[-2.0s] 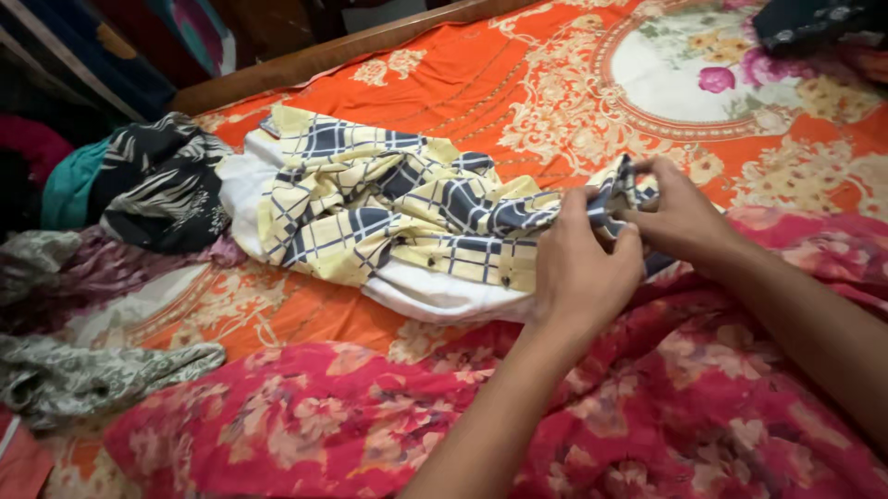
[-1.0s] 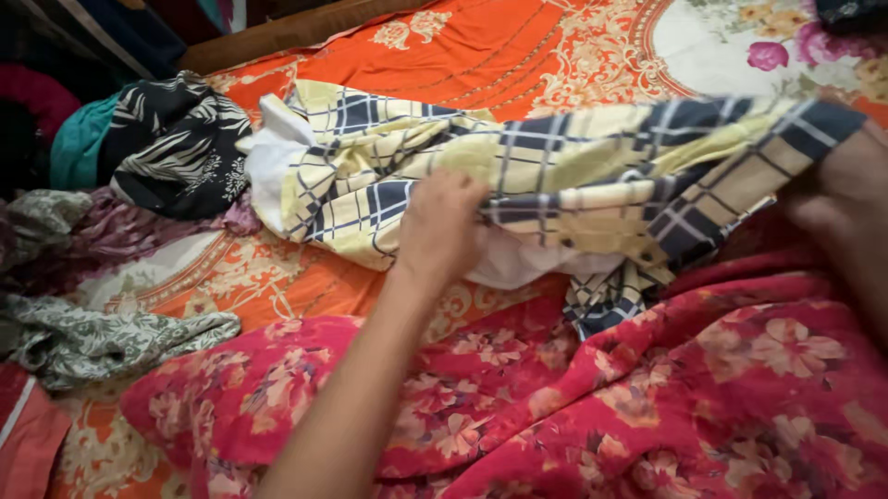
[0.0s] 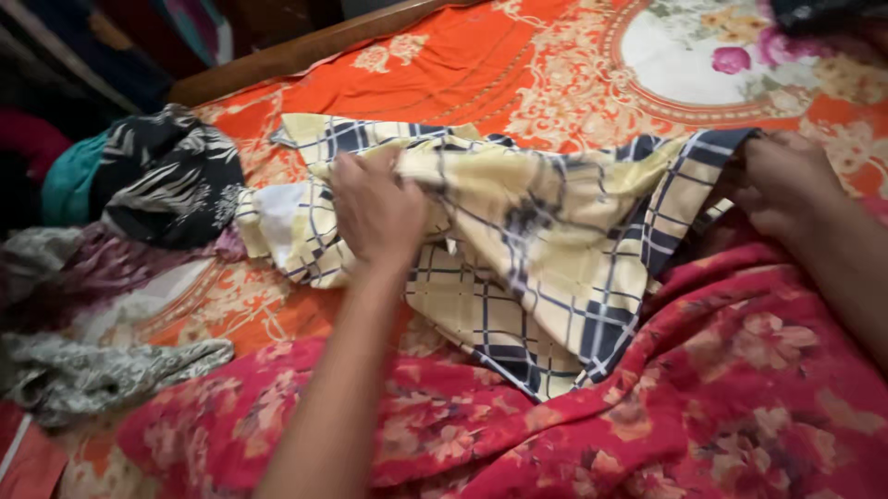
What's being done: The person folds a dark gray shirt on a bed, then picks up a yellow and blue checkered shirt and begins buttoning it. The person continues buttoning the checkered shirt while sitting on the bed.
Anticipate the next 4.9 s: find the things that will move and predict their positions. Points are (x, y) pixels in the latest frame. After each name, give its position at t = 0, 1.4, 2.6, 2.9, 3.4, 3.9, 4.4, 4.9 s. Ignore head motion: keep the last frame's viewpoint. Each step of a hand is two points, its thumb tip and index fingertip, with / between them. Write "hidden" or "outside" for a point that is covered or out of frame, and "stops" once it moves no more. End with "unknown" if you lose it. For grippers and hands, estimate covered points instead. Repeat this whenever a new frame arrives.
yellow and blue checkered shirt: (499, 222) (499, 229) (537, 191) (533, 182) (542, 171) (541, 179) (547, 189) (537, 170)
right hand: (730, 142)/(726, 139) (644, 113)/(628, 108) (644, 265)/(653, 261) (656, 244)/(655, 234) (680, 223)/(672, 191) (664, 168)/(673, 160) (671, 175)/(680, 174) (680, 193)/(672, 179)

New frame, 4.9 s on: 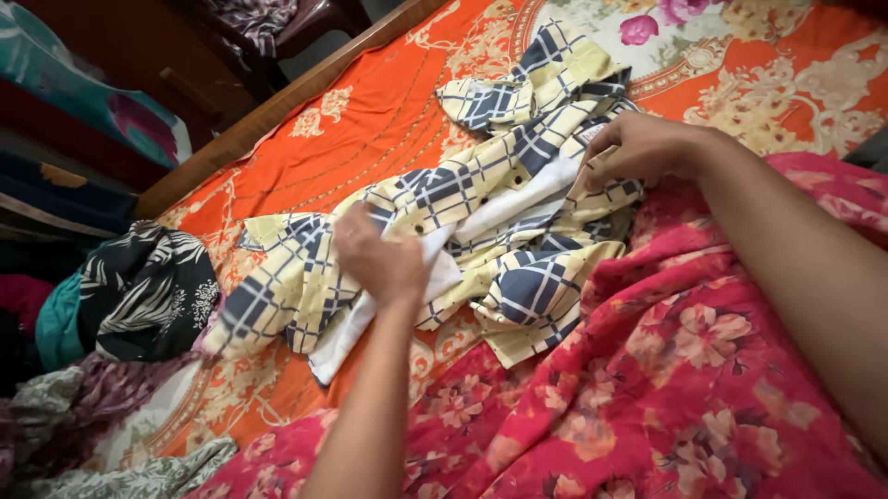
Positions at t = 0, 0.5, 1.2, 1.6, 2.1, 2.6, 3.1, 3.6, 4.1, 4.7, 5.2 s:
yellow and blue checkered shirt: (451, 208) (457, 210) (458, 216) (463, 213) (465, 213) (470, 213) (463, 215) (459, 213) stops
left hand: (392, 232)/(375, 212) (504, 185)/(506, 183) (559, 162)/(534, 158) (592, 137)/(571, 151) (595, 141)/(580, 151) (600, 154)/(596, 157) (559, 187)/(554, 181) (552, 225)/(544, 224) (535, 181)/(530, 186) (543, 187)/(538, 190) (538, 178)/(536, 183)
right hand: (591, 187)/(585, 171) (585, 181)/(585, 173) (616, 152)/(609, 148) (615, 178)/(611, 172) (633, 167)/(626, 166) (632, 169)/(627, 169) (635, 170)/(630, 164) (584, 225)/(568, 202) (583, 193)/(580, 185) (571, 206)/(567, 194) (567, 201)/(558, 188)

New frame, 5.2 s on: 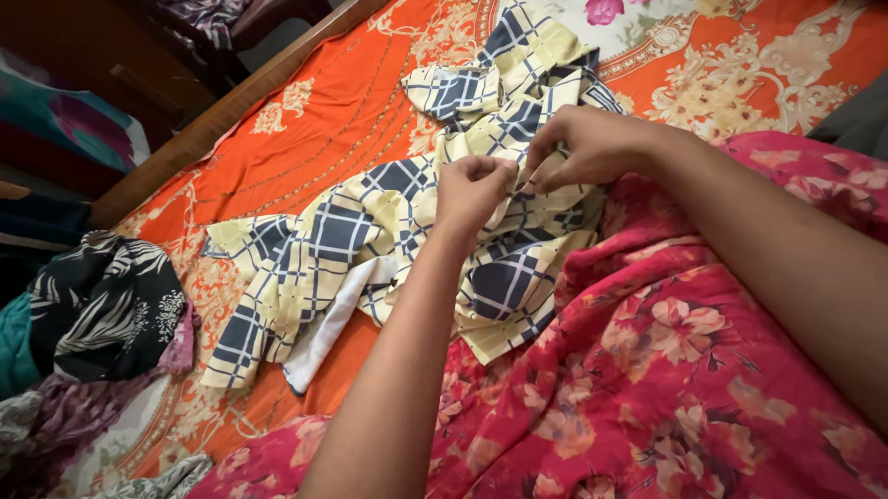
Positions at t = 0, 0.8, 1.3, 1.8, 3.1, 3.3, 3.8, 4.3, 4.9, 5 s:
yellow and blue checkered shirt: (427, 208) (420, 208) (420, 212) (416, 207) (414, 209) (408, 211) (407, 205) (413, 206) stops
left hand: (512, 167)/(511, 171) (504, 158)/(503, 161) (506, 157)/(508, 161) (506, 164)/(509, 172) (516, 203)/(515, 200) (515, 196)/(516, 192) (510, 175)/(521, 178) (515, 167)/(522, 173) (535, 183)/(521, 187) (532, 181)/(522, 187)
right hand: (543, 189)/(533, 176) (528, 161)/(520, 158) (527, 148)/(521, 149) (529, 164)/(523, 165) (541, 196)/(534, 190) (544, 186)/(536, 182) (552, 166)/(530, 169) (541, 145)/(528, 157) (537, 159)/(529, 165) (536, 161)/(531, 169)

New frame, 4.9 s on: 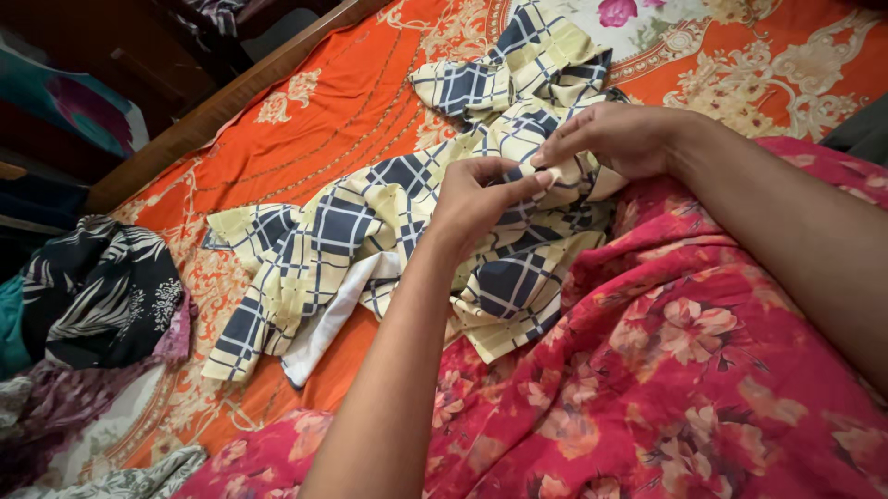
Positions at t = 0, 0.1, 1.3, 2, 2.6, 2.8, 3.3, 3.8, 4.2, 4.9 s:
yellow and blue checkered shirt: (423, 201) (422, 200) (462, 190) (467, 202) (461, 209) (458, 206) (455, 209) (450, 209) (461, 208) (463, 212)
left hand: (543, 183)/(528, 186) (540, 181)/(529, 186) (466, 194)/(461, 191) (465, 200)/(461, 179) (461, 199)/(454, 194) (447, 192)/(436, 181) (444, 185)/(432, 178) (452, 170)/(451, 162) (465, 178)/(468, 177) (463, 186)/(468, 189)
right hand: (545, 159)/(537, 165) (544, 161)/(539, 169) (514, 176)/(512, 155) (509, 210)/(501, 206) (495, 237)/(492, 224) (496, 229)/(495, 218) (504, 234)/(494, 226) (482, 221)/(473, 219) (484, 190)/(481, 182) (483, 192)/(479, 184)

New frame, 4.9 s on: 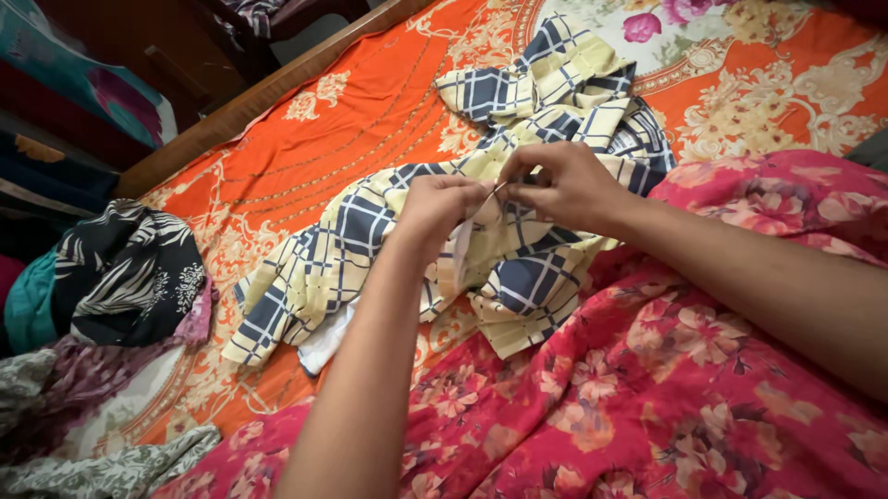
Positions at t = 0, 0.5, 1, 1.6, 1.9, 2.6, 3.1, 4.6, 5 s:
yellow and blue checkered shirt: (486, 211) (485, 214) (482, 187) (481, 188) (481, 186) (475, 184) (468, 183) (468, 191) (464, 191)
left hand: (487, 186)/(491, 189) (494, 193)/(496, 204) (509, 215)/(508, 214) (503, 222)/(499, 217) (507, 221)/(504, 219) (505, 210)/(509, 207) (504, 201)/(493, 206) (511, 207)/(505, 216) (495, 209)/(492, 217)
right hand: (508, 192)/(504, 184) (512, 202)/(501, 193) (513, 209)/(509, 201) (522, 211)/(514, 211) (524, 209)/(517, 212) (521, 196)/(514, 214) (522, 180)/(513, 198) (518, 188)/(515, 200) (514, 202)/(507, 203)

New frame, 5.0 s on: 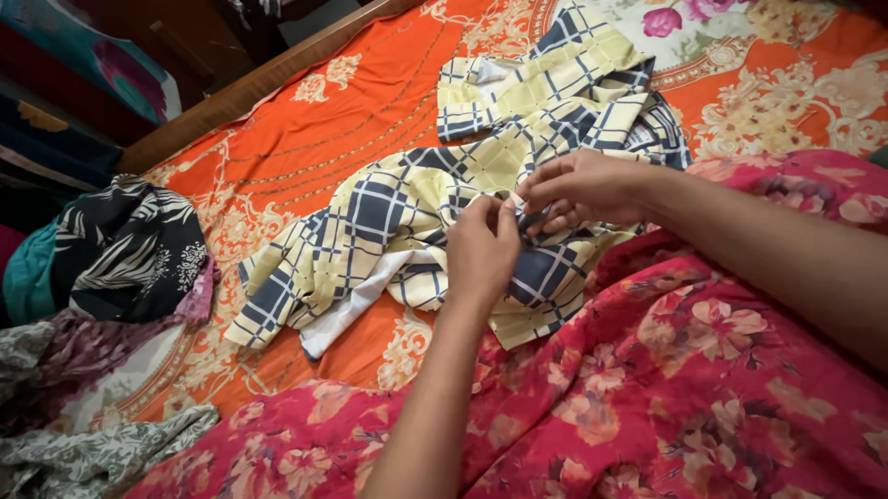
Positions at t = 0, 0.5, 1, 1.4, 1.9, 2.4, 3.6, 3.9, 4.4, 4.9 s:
left hand: (510, 202)/(507, 211) (512, 205)/(508, 211) (515, 209)/(509, 213) (514, 205)/(507, 207) (510, 200)/(516, 198) (508, 199)/(510, 194) (446, 211)/(437, 196) (434, 217)/(431, 207) (464, 214)/(459, 200) (452, 197)/(448, 188)
right hand: (530, 196)/(521, 197) (533, 204)/(524, 181) (531, 204)/(529, 179) (529, 185)/(525, 190) (529, 178)/(527, 187) (528, 179)/(526, 186) (547, 167)/(543, 180) (555, 181)/(555, 183) (480, 256)/(475, 234) (482, 238)/(488, 224)

